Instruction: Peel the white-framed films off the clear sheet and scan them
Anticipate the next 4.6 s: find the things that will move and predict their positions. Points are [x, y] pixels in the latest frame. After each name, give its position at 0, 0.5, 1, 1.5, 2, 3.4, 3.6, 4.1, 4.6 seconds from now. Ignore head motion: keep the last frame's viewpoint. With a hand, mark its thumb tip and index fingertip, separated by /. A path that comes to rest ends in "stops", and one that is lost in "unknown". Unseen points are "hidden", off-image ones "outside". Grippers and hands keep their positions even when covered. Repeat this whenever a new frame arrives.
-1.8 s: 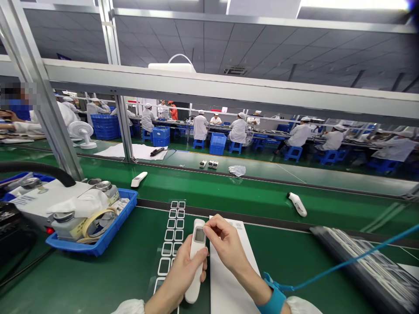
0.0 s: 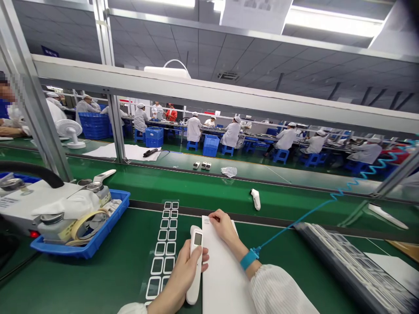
white infrared thermometer: [194, 264] [196, 264] [198, 262] [198, 254] [191, 240] [190, 246] [190, 247] [193, 238] [220, 184]
white infrared thermometer: [255, 199] [255, 199] [255, 199] [255, 199] [255, 199] [255, 199] [255, 199] [255, 199] [190, 183]
left hand: [200, 245]/[202, 245] [200, 245]/[203, 247] [200, 243]/[203, 243] [201, 238]/[201, 241] [196, 247]/[195, 231] [194, 234]/[195, 236] [194, 234]/[194, 235] [197, 226]/[198, 245] [191, 186]/[187, 185]
right hand: [213, 218]/[208, 220] [213, 217]/[210, 219] [209, 218]/[207, 219] [214, 209]/[216, 214] [193, 227]/[192, 234] [195, 224]/[194, 231] [195, 224]/[193, 228] [195, 241]/[190, 228] [225, 196]/[226, 196]

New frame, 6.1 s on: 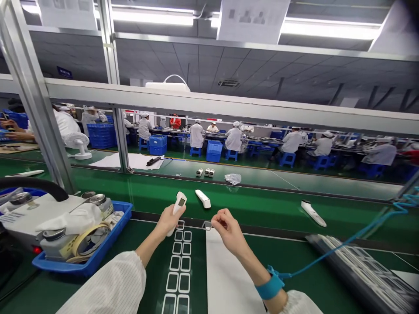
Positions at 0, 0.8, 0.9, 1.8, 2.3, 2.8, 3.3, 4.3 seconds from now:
white infrared thermometer: [178, 209] [207, 243] [207, 244] [213, 248] [214, 248] [212, 248] [211, 248] [215, 248]
white-framed film: [207, 225] [209, 226] [209, 226] [212, 231] [213, 234] [211, 234] [210, 234] hidden
left hand: [188, 205]/[183, 212] [206, 222]/[211, 237] [205, 222]/[212, 237] [220, 234]/[215, 245] [225, 243]/[218, 245] [224, 256]/[214, 245] [224, 254]/[214, 247] [223, 242]/[218, 239]
right hand: [212, 218]/[213, 226] [214, 217]/[215, 225] [214, 218]/[214, 225] [235, 230]/[232, 233] [233, 231]/[230, 234] [232, 232]/[229, 234] [232, 219]/[234, 224] [217, 226]/[217, 232]

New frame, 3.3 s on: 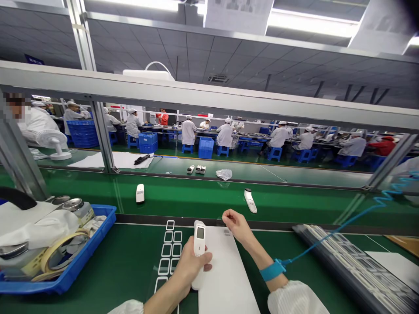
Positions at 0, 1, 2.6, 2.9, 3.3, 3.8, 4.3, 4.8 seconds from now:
white infrared thermometer: [198, 251] [202, 252] [220, 198] [231, 198] [217, 197] stops
white infrared thermometer: [250, 201] [250, 201] [250, 201] [250, 201] [250, 201] [250, 201] [184, 196] [182, 188]
clear sheet of white-framed films: [168, 259] [168, 259] [168, 259] [164, 265] [173, 265] [174, 268] [186, 252] [186, 252]
white-framed film: [170, 225] [170, 225] [170, 225] [167, 223] [174, 221] [175, 219] [214, 218] [219, 213]
left hand: [214, 252]/[204, 246] [213, 241]/[208, 237] [166, 216]/[169, 213] [165, 216]/[167, 219] [175, 212]/[172, 216] [177, 214]/[174, 217] [183, 199]/[180, 198] [183, 190]/[183, 191]
right hand: [222, 216]/[224, 220] [207, 224]/[207, 231] [228, 206]/[230, 202] [235, 203]/[238, 200] [191, 212]/[189, 217] [183, 217]/[183, 224] [219, 215]/[221, 222] [222, 210]/[223, 218]

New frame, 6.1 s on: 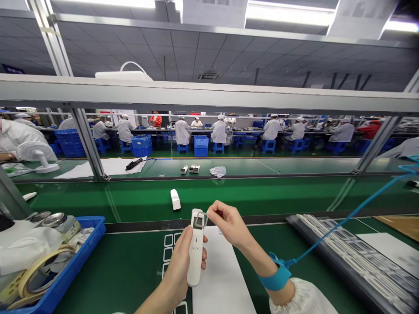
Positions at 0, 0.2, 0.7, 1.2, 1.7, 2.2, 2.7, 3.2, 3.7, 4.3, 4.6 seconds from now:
white infrared thermometer: [196, 247] [197, 249] [191, 249] [190, 256] [197, 262] [195, 261] [193, 260] [193, 262] [184, 255] [194, 260] [194, 261]
white-framed film: [202, 220] [199, 223] [197, 223] [197, 226] [200, 234] [201, 234] [201, 234] [200, 235] [191, 220] hidden hidden
left hand: [194, 224]/[204, 236] [194, 223]/[204, 234] [192, 223]/[203, 239] [204, 229]/[204, 243] [209, 237]/[205, 249] [208, 236]/[206, 246] [209, 237]/[207, 246] [209, 238]/[205, 242] [187, 219]/[199, 231] [208, 243]/[207, 235] [208, 242]/[207, 235]
right hand: [207, 210]/[212, 219] [205, 213]/[211, 222] [207, 215]/[203, 224] [222, 214]/[221, 218] [225, 226]/[222, 229] [226, 227]/[222, 230] [230, 232]/[221, 230] [225, 223]/[224, 229] [212, 217]/[214, 222] [205, 224]/[205, 233] [205, 224]/[205, 234]

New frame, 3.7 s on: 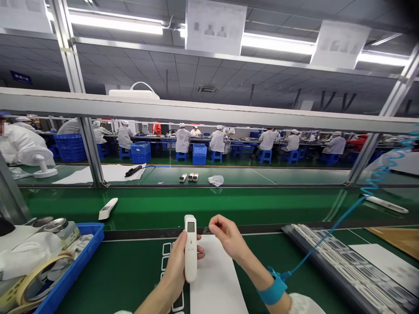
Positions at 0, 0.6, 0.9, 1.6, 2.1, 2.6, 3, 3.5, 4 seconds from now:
white infrared thermometer: [191, 249] [197, 261] [198, 262] [198, 263] [198, 263] [198, 264] [201, 269] [198, 256] [218, 208]
left hand: [187, 226]/[198, 238] [206, 250]/[205, 242] [206, 249]/[206, 243] [206, 248]/[205, 243] [204, 243]/[204, 245] [203, 244]/[204, 242] [208, 246]/[210, 253] [193, 230]/[198, 249] [166, 229]/[170, 226]
right hand: [210, 225]/[212, 230] [204, 231]/[204, 241] [204, 231]/[203, 241] [205, 231]/[204, 240] [204, 231]/[203, 241] [204, 232]/[203, 241] [199, 232]/[196, 231] [211, 254]/[208, 242] [227, 212]/[226, 209]

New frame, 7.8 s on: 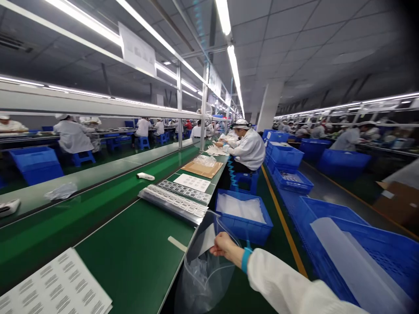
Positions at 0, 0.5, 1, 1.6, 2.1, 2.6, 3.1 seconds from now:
white infrared thermometer: [146, 176] [146, 176] [146, 176] [146, 176] [146, 176] [146, 176] [86, 199]
white-framed film: hidden hidden hidden hidden hidden outside [104, 185]
right hand: [207, 237]/[207, 240] [194, 231]/[196, 233] [163, 237]/[169, 240] outside outside outside [102, 203]/[104, 189]

